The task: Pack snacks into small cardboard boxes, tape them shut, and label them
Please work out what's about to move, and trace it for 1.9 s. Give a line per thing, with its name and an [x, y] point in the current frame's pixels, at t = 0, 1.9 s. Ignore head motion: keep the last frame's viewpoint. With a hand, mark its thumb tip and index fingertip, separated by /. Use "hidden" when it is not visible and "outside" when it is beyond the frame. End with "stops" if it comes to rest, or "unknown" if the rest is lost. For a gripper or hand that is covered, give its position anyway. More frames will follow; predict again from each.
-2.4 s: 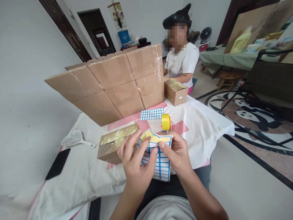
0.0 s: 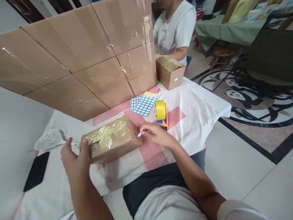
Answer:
taped cardboard box with printed patch: [111, 140] [189, 79]
left hand: [89, 139]/[74, 137] [84, 146]/[91, 140]
right hand: [142, 132]/[141, 134] [192, 101]/[228, 81]

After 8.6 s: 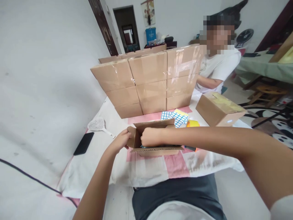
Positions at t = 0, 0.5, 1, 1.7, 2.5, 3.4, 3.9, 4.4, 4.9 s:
small cardboard box with tape-covered flaps: [155, 139] [154, 140] [156, 142] [158, 139] [160, 141] [165, 141] stops
pink and white snack pack: [146, 146] [150, 145] [156, 142] hidden hidden hidden hidden hidden hidden
orange and blue tape dispenser with yellow roll: [193, 125] [193, 125] [193, 125] [193, 125] [195, 141] [199, 150] [209, 147] [214, 152] [213, 171]
left hand: [132, 137]/[134, 135] [133, 136]/[135, 134] [127, 132]/[133, 125] [141, 142]/[132, 132] [161, 143]/[156, 131] [194, 164]/[197, 169] [193, 180]/[194, 178] [179, 191]/[177, 186] [209, 184]/[189, 138]
right hand: [145, 141]/[150, 145] [141, 146]/[139, 146] [155, 135]/[152, 137] [189, 134]/[185, 129] [192, 137]/[191, 134] [205, 145]/[193, 150] [229, 141]/[215, 143] [235, 150]/[213, 149] [231, 171]/[199, 172]

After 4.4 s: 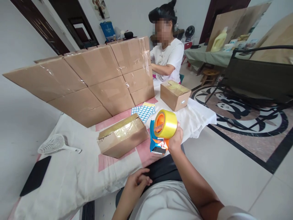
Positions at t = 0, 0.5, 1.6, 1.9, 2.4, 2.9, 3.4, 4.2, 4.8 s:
orange and blue tape dispenser with yellow roll: [163, 131] [154, 147] [158, 135] [162, 131] [161, 131] [162, 131] [165, 129] [163, 132] [165, 133]
strip of clear tape: hidden hidden [158, 168] [163, 163] [159, 163] [160, 162] [158, 160] [159, 157] hidden
left hand: [148, 175]/[149, 172] [156, 158]/[141, 125] [157, 156]/[153, 147] [164, 162]/[163, 171] [160, 160]/[156, 173] [159, 159]/[155, 172] [157, 158]/[154, 168] [158, 156]/[154, 164] [158, 155]/[153, 163]
right hand: [178, 123]/[166, 128] [167, 142]/[153, 152] [157, 132]/[154, 132] [163, 129]/[159, 127] [162, 129]/[157, 127] [165, 130]/[158, 124] [165, 132]/[160, 128] [167, 129]/[162, 123] [170, 124]/[166, 125]

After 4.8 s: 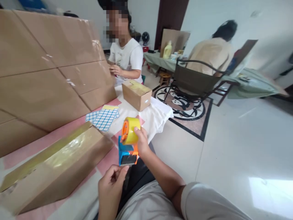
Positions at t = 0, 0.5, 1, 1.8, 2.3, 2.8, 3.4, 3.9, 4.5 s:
orange and blue tape dispenser with yellow roll: [130, 140] [126, 148] [125, 146] [125, 146] [123, 148] [127, 145] [132, 139] [134, 122] [133, 123]
strip of clear tape: hidden hidden hidden [124, 183] [122, 182] [121, 176] [116, 179] [99, 177] [94, 186]
left hand: [126, 165]/[122, 177] [124, 172]/[120, 181] [127, 172]/[116, 187] [121, 173]/[117, 189] [124, 175]/[119, 186] [125, 172]/[118, 183] [113, 171]/[108, 187] [100, 171]/[101, 170] [85, 184]/[84, 178]
right hand: [135, 127]/[132, 128] [132, 131]/[125, 135] [130, 129]/[123, 135] [131, 128]/[120, 135] [127, 130]/[118, 137] [129, 130]/[124, 135] [138, 124]/[130, 128] [132, 119]/[139, 116] [104, 182]/[98, 190]

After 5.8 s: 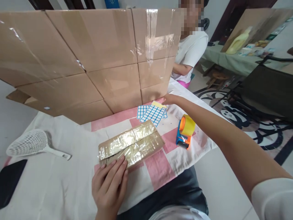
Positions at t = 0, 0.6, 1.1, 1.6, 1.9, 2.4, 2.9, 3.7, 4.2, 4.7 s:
right hand: [163, 105]/[164, 103] [157, 102]/[158, 102] [151, 104]/[148, 104] [145, 104]/[145, 106] [140, 107]/[146, 109] [128, 110]/[134, 110] [123, 110]/[128, 112] [118, 115]/[126, 115] [123, 109]/[131, 116] [155, 114]/[157, 101]

